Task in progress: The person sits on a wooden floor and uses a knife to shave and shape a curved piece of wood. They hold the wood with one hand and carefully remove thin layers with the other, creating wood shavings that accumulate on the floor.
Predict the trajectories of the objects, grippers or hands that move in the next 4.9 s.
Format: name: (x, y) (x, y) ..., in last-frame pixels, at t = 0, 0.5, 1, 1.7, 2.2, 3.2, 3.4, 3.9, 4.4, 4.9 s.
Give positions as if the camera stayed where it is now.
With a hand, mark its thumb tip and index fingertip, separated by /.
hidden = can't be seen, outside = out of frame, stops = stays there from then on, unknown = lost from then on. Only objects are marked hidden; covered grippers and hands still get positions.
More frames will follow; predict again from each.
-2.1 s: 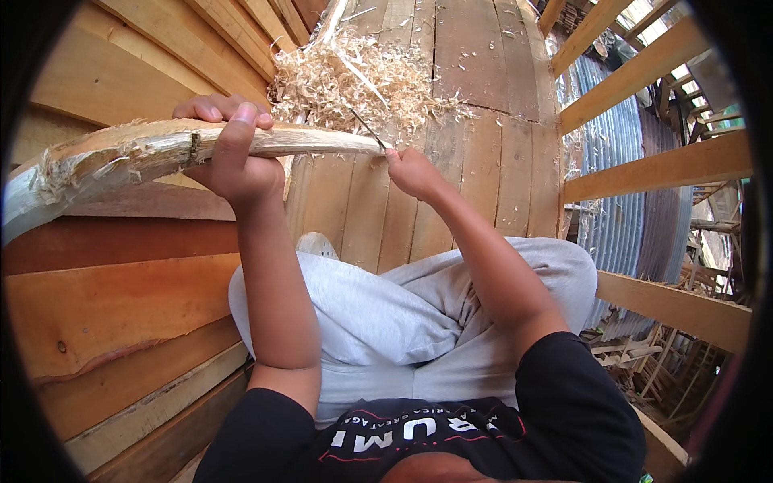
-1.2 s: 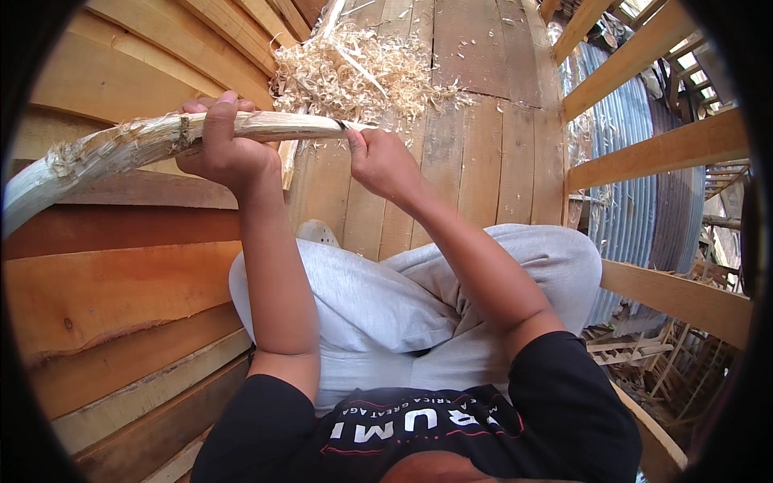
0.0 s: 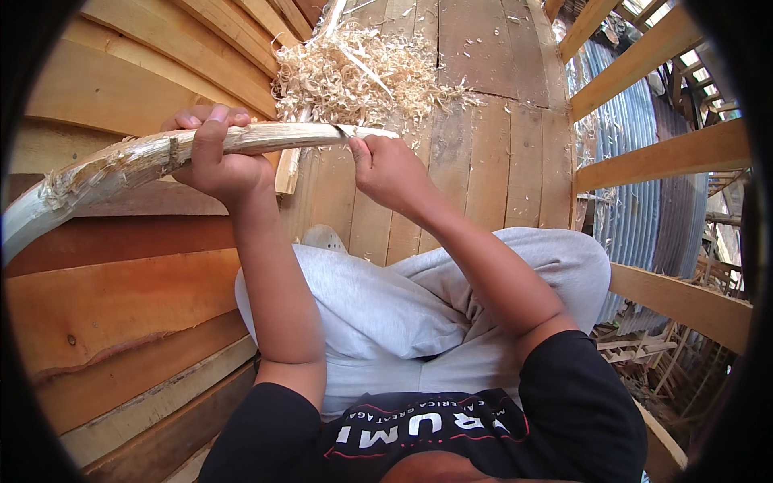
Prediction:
curved piece of wood: (176, 150) (177, 144) (188, 140) (177, 144) (181, 149) (175, 152) (186, 133) (185, 133) (182, 134) (166, 129)
knife with dark handle: (339, 130) (353, 116) (386, 128) (364, 126) (348, 114) (331, 134) (385, 128) (381, 129) (374, 130) (388, 135)
left hand: (214, 115)/(191, 124) (212, 112)/(193, 121) (229, 103)/(202, 113) (203, 96)/(193, 110) (215, 106)/(208, 118) (219, 117)/(193, 123) (238, 104)/(206, 107) (232, 102)/(206, 104) stops
right hand: (363, 142)/(373, 162) (366, 138)/(381, 165) (398, 142)/(406, 161) (379, 139)/(386, 157) (368, 133)/(379, 158) (354, 148)/(364, 166) (393, 142)/(401, 158) (394, 143)/(403, 158) (389, 145)/(404, 161) (394, 142)/(409, 156)

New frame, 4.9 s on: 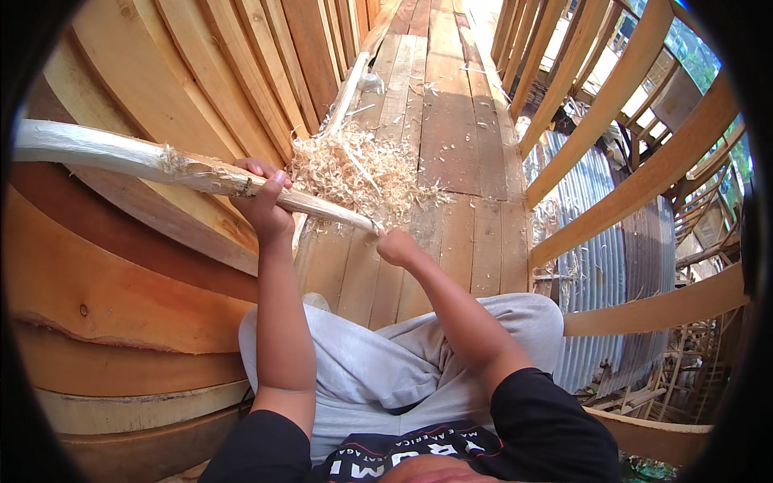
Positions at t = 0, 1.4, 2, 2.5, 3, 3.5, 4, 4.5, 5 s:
curved piece of wood: (223, 179) (225, 204) (234, 185) (225, 191) (229, 194) stops
left hand: (278, 174)/(256, 171) (269, 193)/(248, 192) (268, 177)/(253, 169) (257, 184)/(243, 177) (263, 188)/(245, 179) stops
right hand: (378, 230)/(389, 243) (378, 248)/(383, 260) (380, 252)/(388, 264) (378, 250)/(386, 263) (377, 248)/(386, 259) stops

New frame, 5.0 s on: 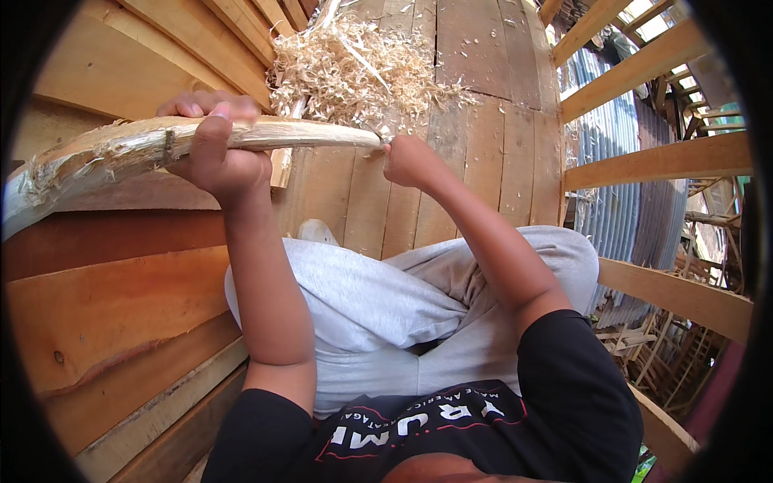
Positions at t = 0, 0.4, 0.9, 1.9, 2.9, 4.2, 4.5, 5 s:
curved piece of wood: (170, 140) (168, 139) (165, 145) (173, 142) (177, 140) (162, 144) (169, 146) (162, 155)
knife with dark handle: (380, 139) (380, 143) (384, 147) (394, 155) (397, 152) (383, 131) (378, 123) (390, 120)
left hand: (215, 115)/(191, 107) (216, 114)/(189, 109) (213, 118)/(187, 112) (224, 107)/(191, 110) (226, 108)/(194, 109) (204, 112)/(181, 113) (213, 115)/(185, 114) (211, 118)/(182, 120)
right hand: (389, 155)/(399, 166) (393, 164)/(402, 176) (399, 171)/(405, 178) (404, 173)/(411, 179) (409, 172)/(413, 173) (392, 143)/(392, 164) (384, 136)/(400, 162) (394, 123)/(409, 148)

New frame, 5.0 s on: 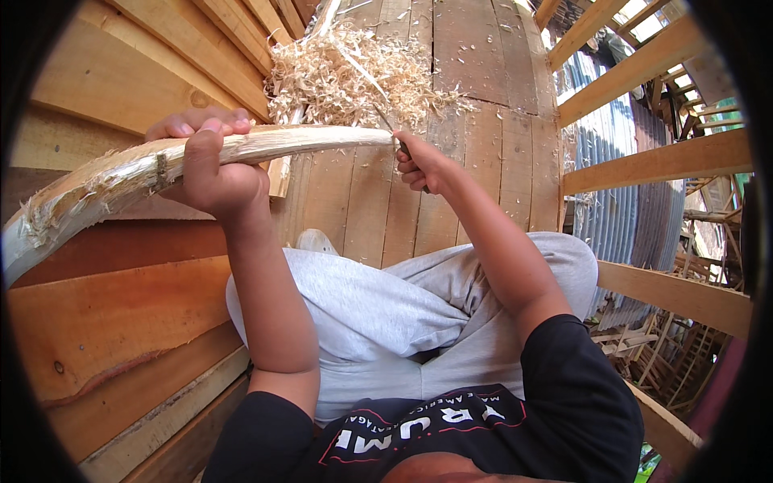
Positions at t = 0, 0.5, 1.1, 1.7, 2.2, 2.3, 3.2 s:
curved piece of wood: (164, 163) (157, 171) (134, 184) (134, 181) (136, 180) (136, 181) (122, 198)
knife with dark handle: (391, 129) (429, 98) (416, 117) (434, 136) (450, 149) (458, 181) (399, 144)
left hand: (214, 127)/(184, 128) (202, 132)/(172, 134) (171, 151)/(146, 146) (171, 149)/(147, 146) (177, 146)/(151, 143) (173, 150)/(149, 145) (152, 182)/(131, 157)
right hand: (396, 131)/(411, 157) (419, 116)/(438, 140) (437, 130)/(446, 131) (457, 142)/(458, 132) (475, 153)/(474, 144) (481, 166)/(479, 157) (427, 150)/(428, 142)

